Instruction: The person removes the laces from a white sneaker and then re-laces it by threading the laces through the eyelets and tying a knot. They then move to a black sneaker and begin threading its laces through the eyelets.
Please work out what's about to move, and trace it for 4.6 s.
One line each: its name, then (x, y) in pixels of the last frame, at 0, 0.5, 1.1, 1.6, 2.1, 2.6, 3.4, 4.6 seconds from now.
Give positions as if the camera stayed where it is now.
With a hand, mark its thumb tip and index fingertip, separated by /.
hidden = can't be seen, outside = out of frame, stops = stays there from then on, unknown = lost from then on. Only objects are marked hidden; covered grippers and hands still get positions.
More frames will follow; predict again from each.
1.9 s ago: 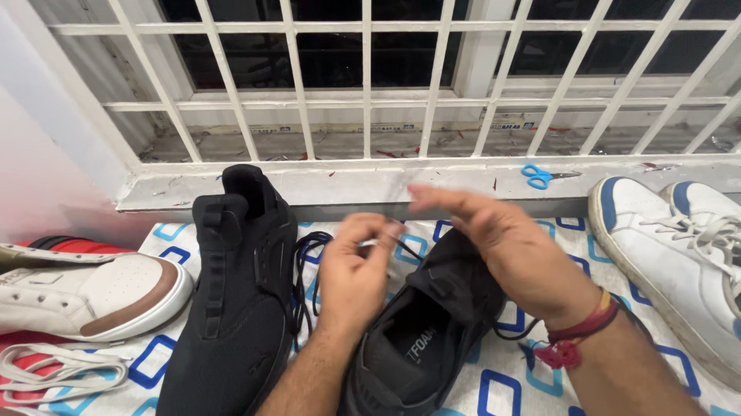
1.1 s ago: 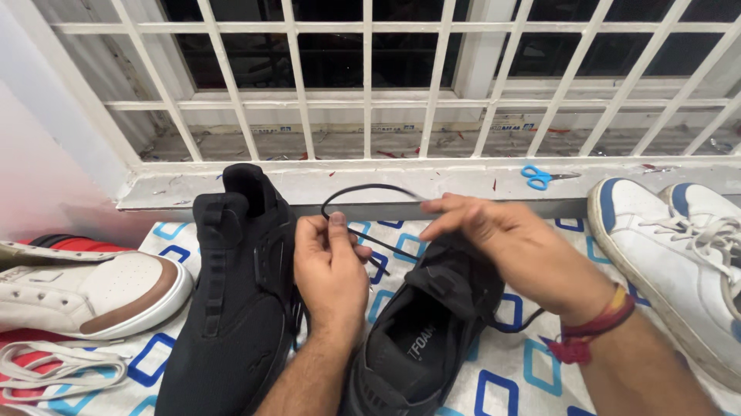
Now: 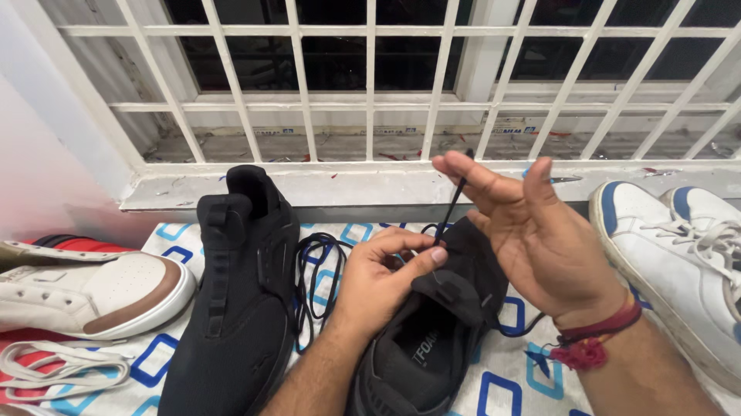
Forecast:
black sneaker: (433, 321) (434, 320) (431, 322) (432, 307) (438, 291) (441, 302) stops
black shoelace: (449, 210) (376, 236) (417, 264) (406, 252) (497, 250) (514, 245) (523, 268) (488, 262)
left hand: (431, 254)/(430, 241) (332, 212)/(329, 213) (412, 270)/(416, 264) (390, 236)/(391, 242) (392, 229)/(389, 221) (433, 263)/(445, 287) (434, 274)/(445, 288) (458, 279)/(464, 261)
right hand: (552, 156)/(447, 163) (465, 231)/(440, 217) (480, 243)/(457, 231) (487, 280)/(484, 273) (576, 253)/(556, 232) (583, 261)/(593, 203) (545, 331)/(557, 315) (490, 270)/(487, 260)

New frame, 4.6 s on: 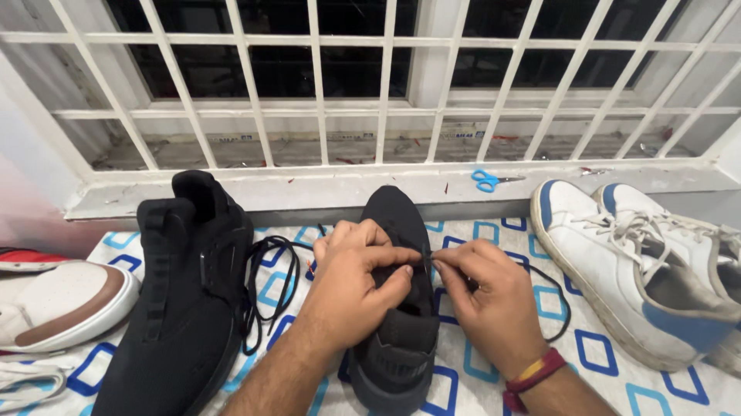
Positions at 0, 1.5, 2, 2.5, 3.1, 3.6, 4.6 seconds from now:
black shoelace: (438, 259) (416, 237) (401, 204) (394, 234) (431, 189) (450, 262) (481, 188)
left hand: (409, 276)/(415, 259) (372, 228)/(368, 223) (416, 258)/(416, 241) (385, 235)/(388, 228) (443, 280)/(425, 249) (434, 277)/(420, 239) (415, 294)/(429, 248)
right hand: (439, 267)/(437, 257) (427, 242)/(426, 228) (387, 169)/(382, 174) (397, 251)/(402, 241) (449, 78)/(456, 84) (438, 238)/(449, 242) (582, 17)/(578, 29)

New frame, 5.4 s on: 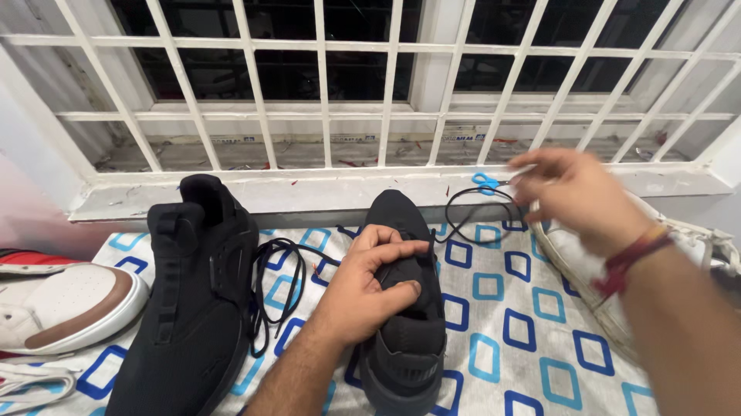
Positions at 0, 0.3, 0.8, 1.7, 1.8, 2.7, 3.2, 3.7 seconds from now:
black shoelace: (469, 214) (468, 214) (448, 222) (462, 222) (452, 238) (485, 264) (457, 284) (466, 265)
left hand: (414, 291)/(425, 251) (414, 294)/(428, 249) (406, 294)/(427, 278) (398, 292)/(416, 283) (397, 294)/(414, 284) (394, 295)/(412, 284) (394, 292)/(413, 282) (394, 292)/(415, 270)
right hand: (516, 182)/(509, 167) (440, 250)/(426, 243) (447, 220)/(440, 194) (449, 263)/(468, 244) (470, 271)/(478, 270) (531, 219)/(517, 193) (459, 270)/(474, 276) (485, 261)/(471, 259)

